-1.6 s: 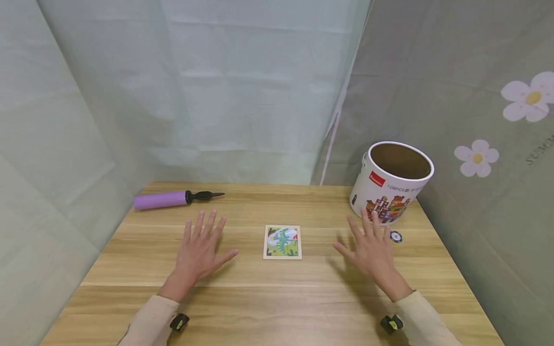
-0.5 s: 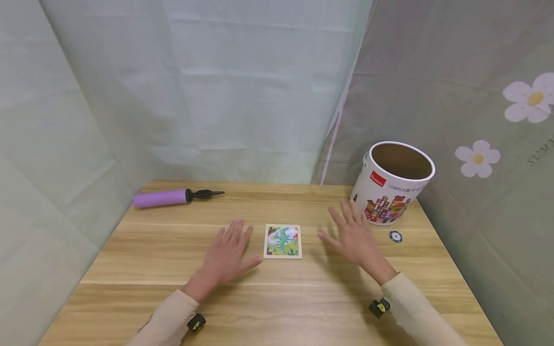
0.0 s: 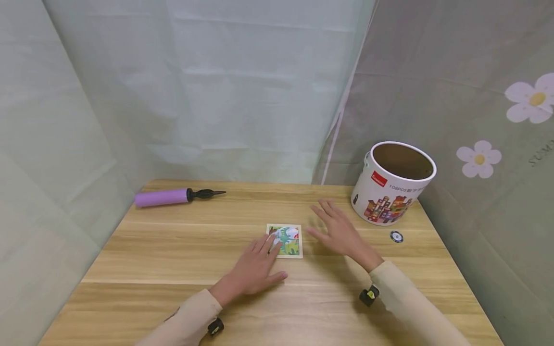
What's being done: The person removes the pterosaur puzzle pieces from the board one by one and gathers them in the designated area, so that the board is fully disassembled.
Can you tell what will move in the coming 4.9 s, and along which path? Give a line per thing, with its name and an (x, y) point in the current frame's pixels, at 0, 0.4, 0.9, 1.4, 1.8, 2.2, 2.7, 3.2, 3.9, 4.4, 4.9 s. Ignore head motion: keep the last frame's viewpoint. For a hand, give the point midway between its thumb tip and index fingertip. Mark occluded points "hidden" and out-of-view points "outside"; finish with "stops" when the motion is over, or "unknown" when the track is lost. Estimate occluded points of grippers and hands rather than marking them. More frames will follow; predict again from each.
left hand: (274, 258) (288, 257) stops
right hand: (301, 218) (288, 218) (276, 219) (266, 224) (262, 227) (261, 230) (261, 230) (261, 230) (261, 229) (261, 228) (265, 221)

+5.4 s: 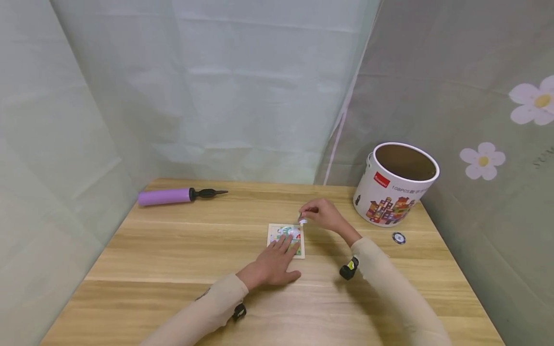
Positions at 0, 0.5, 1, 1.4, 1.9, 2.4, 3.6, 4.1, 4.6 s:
puzzle corner piece with dark green and brown patch: (302, 221) (318, 226) (320, 231) stops
right hand: (291, 214) (308, 220) (310, 226) (309, 226) (298, 219) (281, 222) (270, 232) (271, 226) (273, 227)

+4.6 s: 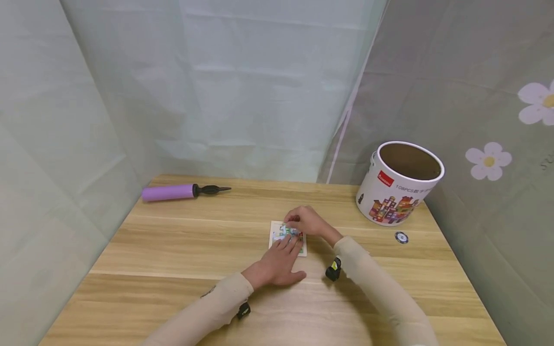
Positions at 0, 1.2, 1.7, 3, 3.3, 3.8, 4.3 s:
puzzle edge piece with teal pterosaur head: (287, 228) (316, 226) (332, 228) (338, 229) stops
right hand: (276, 225) (304, 220) (320, 222) (320, 220) (306, 220) (290, 225) (285, 231)

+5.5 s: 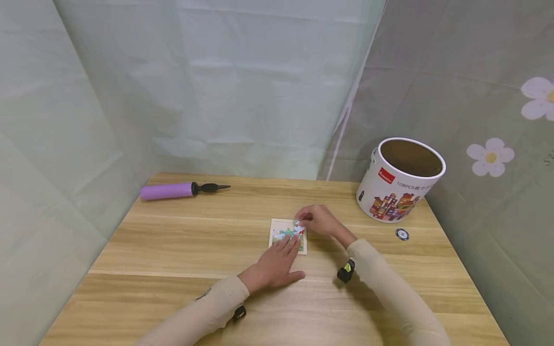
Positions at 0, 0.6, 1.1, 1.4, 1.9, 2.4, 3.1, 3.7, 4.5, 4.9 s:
puzzle corner piece with white cloud and red spot: (299, 226) (326, 223) (350, 227) stops
right hand: (288, 221) (316, 216) (339, 221) (343, 223) (342, 224) (340, 221) (310, 220) (280, 223) (265, 232) (264, 235)

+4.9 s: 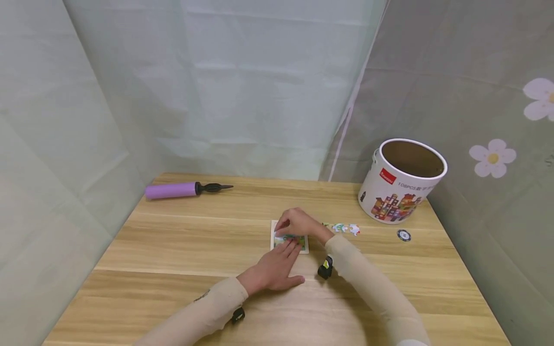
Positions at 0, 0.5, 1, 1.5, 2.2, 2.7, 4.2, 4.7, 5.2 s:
pale blue puzzle edge piece: (280, 235) (280, 235) (280, 234) (280, 233) (306, 228) (322, 234) (327, 243) stops
right hand: (266, 234) (266, 235) (266, 233) (265, 230) (293, 222) (310, 229) (311, 232) (298, 229) (284, 228)

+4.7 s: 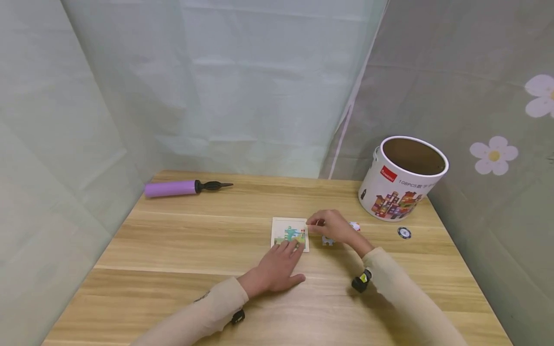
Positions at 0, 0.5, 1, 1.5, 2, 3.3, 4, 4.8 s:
teal puzzle piece with pterosaur body: (291, 234) (291, 234) (291, 235) (290, 235) (291, 234) (311, 226) (338, 235) (343, 242)
right hand: (299, 227) (284, 226) (279, 230) (279, 231) (279, 231) (302, 218) (331, 228) (334, 236)

